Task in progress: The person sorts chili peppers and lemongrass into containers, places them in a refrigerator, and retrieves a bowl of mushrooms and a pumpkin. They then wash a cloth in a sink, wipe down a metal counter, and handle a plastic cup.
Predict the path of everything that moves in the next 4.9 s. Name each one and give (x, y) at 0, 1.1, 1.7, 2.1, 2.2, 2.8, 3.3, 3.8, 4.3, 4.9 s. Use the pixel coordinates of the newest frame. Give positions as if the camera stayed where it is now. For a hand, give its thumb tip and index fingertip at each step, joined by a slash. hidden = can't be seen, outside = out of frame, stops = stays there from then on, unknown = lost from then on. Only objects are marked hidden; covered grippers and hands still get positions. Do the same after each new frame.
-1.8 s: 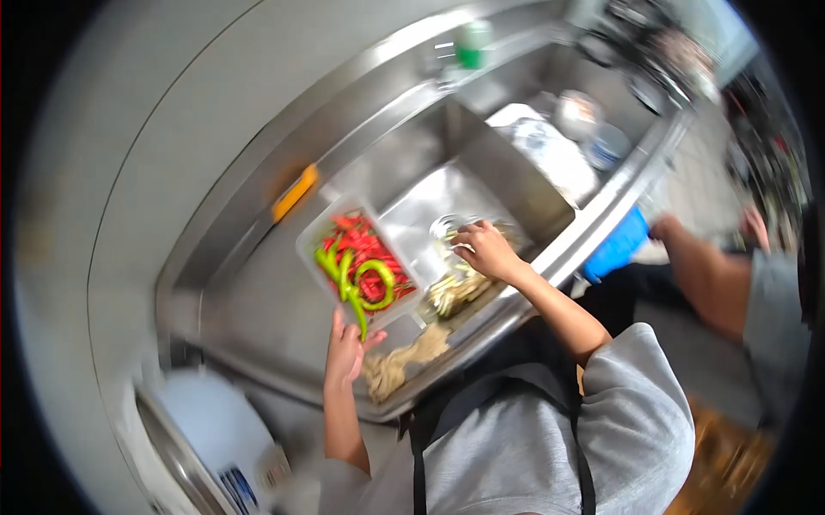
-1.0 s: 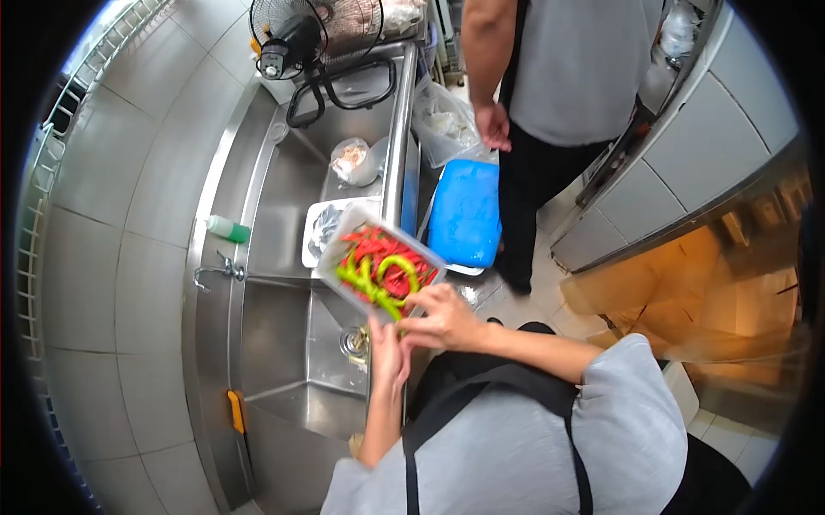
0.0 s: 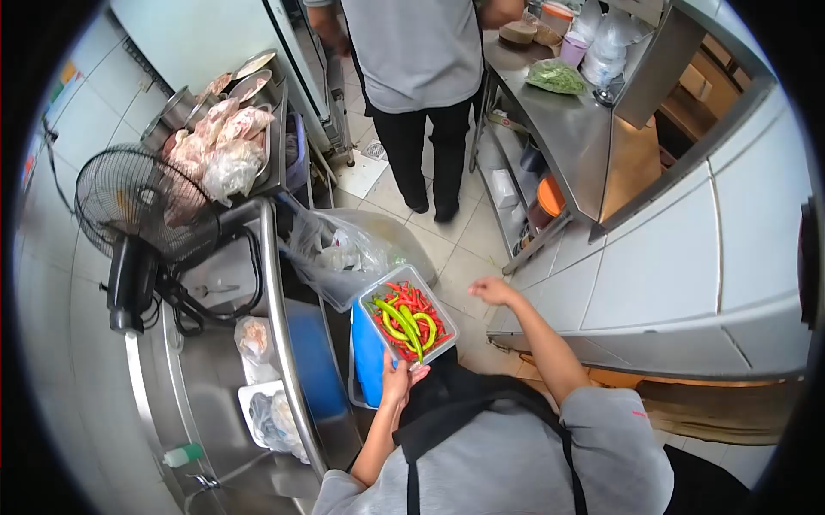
clear tub of red and green chili peppers: (407, 319) (397, 65) (412, 33) (412, 20) (407, 9) (354, 3) (347, 5) (350, 9) (321, 38) (300, 80)
small clear bag of leafy greens: (556, 77) (553, 75) (571, 76) (538, 83) stops
glass refrigerator door: hidden (298, 16) (298, 16) (298, 16) (298, 16) (298, 16) outside outside (386, 75) (395, 114)
left hand: (407, 358)/(395, 341) (385, 98)/(378, 98) (392, 54)/(393, 54) (401, 37)/(399, 41) (398, 28)/(397, 29) outside outside outside outside (430, 14)/(438, 15)
right hand: (469, 289)/(471, 286) (554, 65)/(579, 70) (570, 68)/(570, 70) outside (447, 4)/(447, 7) (372, 11)/(368, 15) (359, 12)/(358, 15) (358, 16)/(356, 19) (330, 45)/(325, 49) (300, 86)/(298, 90)

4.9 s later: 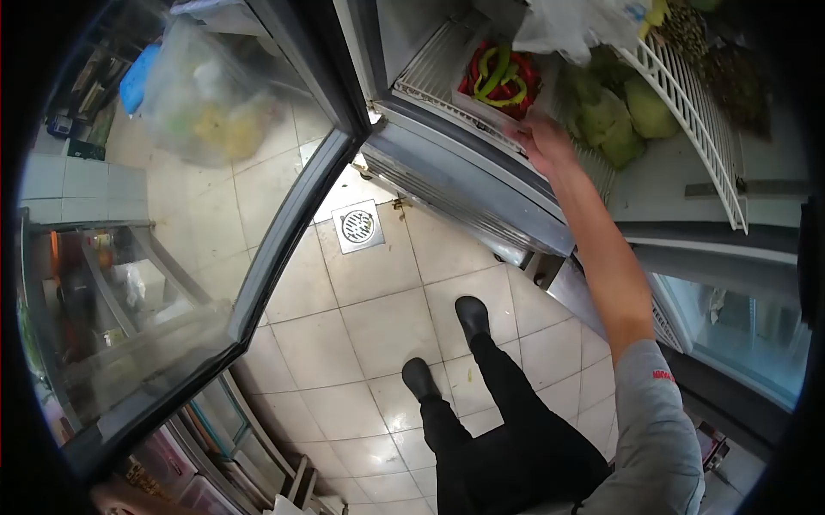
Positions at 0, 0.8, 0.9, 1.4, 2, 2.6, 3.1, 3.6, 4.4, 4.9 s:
clear tub of red and green chili peppers: (501, 80) (464, 23) (464, 23) (464, 23) (500, 62) (475, 233) (565, 155) (585, 164) (592, 162) (592, 162)
glass refrigerator door: (168, 232) (118, 235) (62, 260) (73, 278) (157, 242) stops
green cabbage: (606, 126) (606, 126) (606, 126) (606, 126) (606, 126) (606, 126) (604, 123) (623, 113) (625, 106) hidden
right hand: (521, 115)/(516, 104) (488, 245)/(485, 221) (485, 366)/(478, 345) (509, 141)/(508, 143) (543, 62)/(534, 82) (545, 146)/(541, 139) (612, 137)/(614, 143) (632, 144)/(626, 137) (640, 163)/(640, 159) (433, 488)/(429, 481)

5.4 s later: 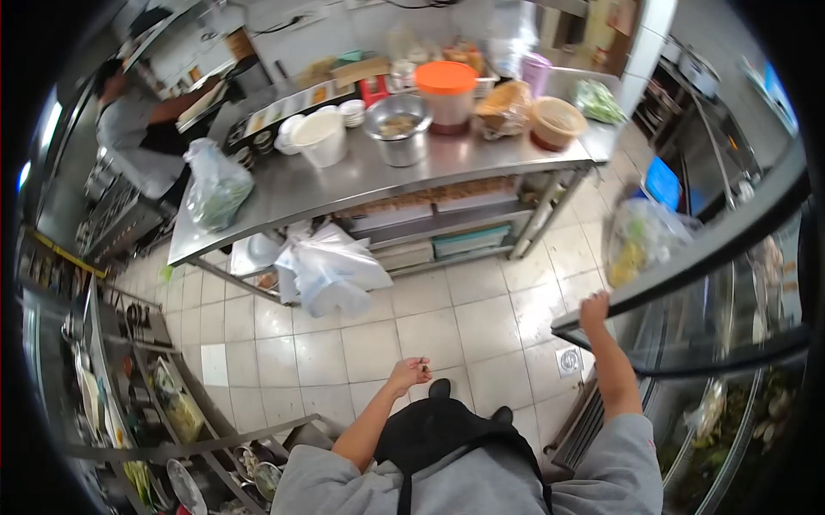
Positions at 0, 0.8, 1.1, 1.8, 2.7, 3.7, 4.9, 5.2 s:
glass refrigerator door: (709, 303) (580, 220) stops
steel bowl of mushrooms: (398, 127) (400, 128) (401, 132) (369, 147) (485, 352) (646, 410) hidden hidden
sauce tub with orange lid: (446, 93) (446, 93) (445, 87) (506, 215) (669, 418) (676, 405) (661, 450) (659, 446)
left hand: (423, 364)/(428, 360) (369, 113)/(366, 125) (374, 124)/(374, 129) (350, 156)/(346, 157) (479, 371)/(477, 367) (648, 405)/(647, 404) (663, 424)/(663, 422) (669, 427)/(669, 425)
right hand: (585, 303)/(586, 305) (470, 159)/(470, 168) (460, 74)/(463, 89) (539, 244)/(532, 244) (666, 426)/(663, 424) (671, 428)/(671, 425) (624, 480)/(621, 475) (618, 477)/(616, 472)

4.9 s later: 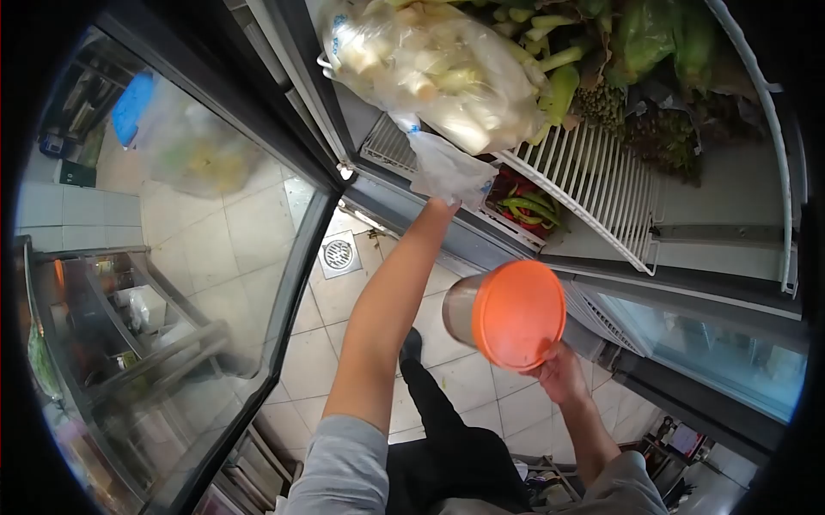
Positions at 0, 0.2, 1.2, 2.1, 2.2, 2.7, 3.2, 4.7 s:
sauce tub with orange lid: (509, 315) (496, 324) (387, 111) (365, 147) stops
round translucent tub of brown sauce: (88, 456) (88, 456) (88, 456) (88, 456) (89, 457) (90, 446) outside hidden
left hand: (452, 145)/(447, 141) (462, 136)/(458, 129) (323, 464)/(327, 465) outside outside outside outside outside/(181, 514)
right hand: (546, 347)/(532, 328) (532, 355)/(521, 335) (428, 111)/(428, 107) unknown

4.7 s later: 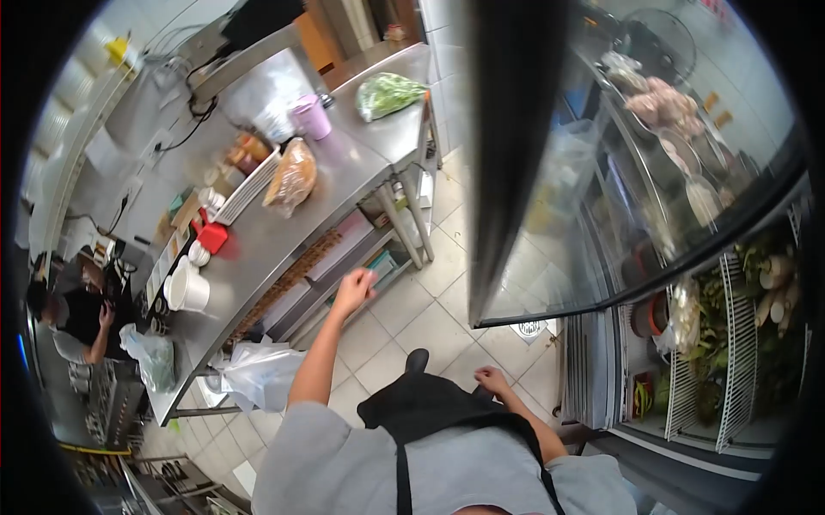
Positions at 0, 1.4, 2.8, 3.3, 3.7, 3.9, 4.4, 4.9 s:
small clear bag of leafy greens: (388, 95) (388, 95) (388, 95) (388, 95) (388, 95) (389, 95) (396, 195) (487, 357)
plastic-wrapped pumpkin half: (291, 176) (366, 302) (655, 394) stops
left hand: (371, 273)/(375, 279) (360, 298)/(374, 305) (459, 352)/(454, 356) (377, 178)/(382, 186) (367, 115)/(367, 125) (377, 105)/(373, 116) (363, 196)/(368, 195) (454, 340)/(467, 330)
right hand: (480, 368)/(480, 368) (379, 313)/(392, 288) (637, 404)/(642, 398) (468, 347)/(467, 335) (500, 422)/(508, 415) (471, 511)/(473, 511) (506, 457)/(507, 454) (499, 369)/(506, 355)

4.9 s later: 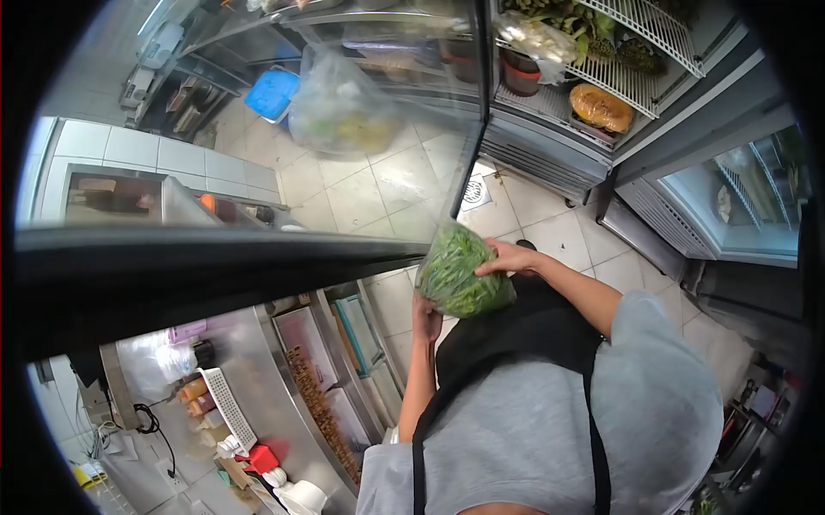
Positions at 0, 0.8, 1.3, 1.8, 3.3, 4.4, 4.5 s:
small clear bag of leafy greens: (463, 273) (551, 174) (548, 158) (560, 138) hidden hidden hidden
left hand: (430, 296)/(427, 278) (529, 182)/(538, 188) (561, 186)/(568, 191) (512, 235)/(532, 252) (389, 291)/(393, 287) (383, 478)/(383, 470) outside/(345, 510)
right hand: (480, 268)/(473, 250) (580, 151)/(569, 165) (577, 152)/(568, 139) (568, 130)/(572, 128) (532, 168)/(537, 155) (418, 351)/(419, 343) (469, 303)/(478, 299)

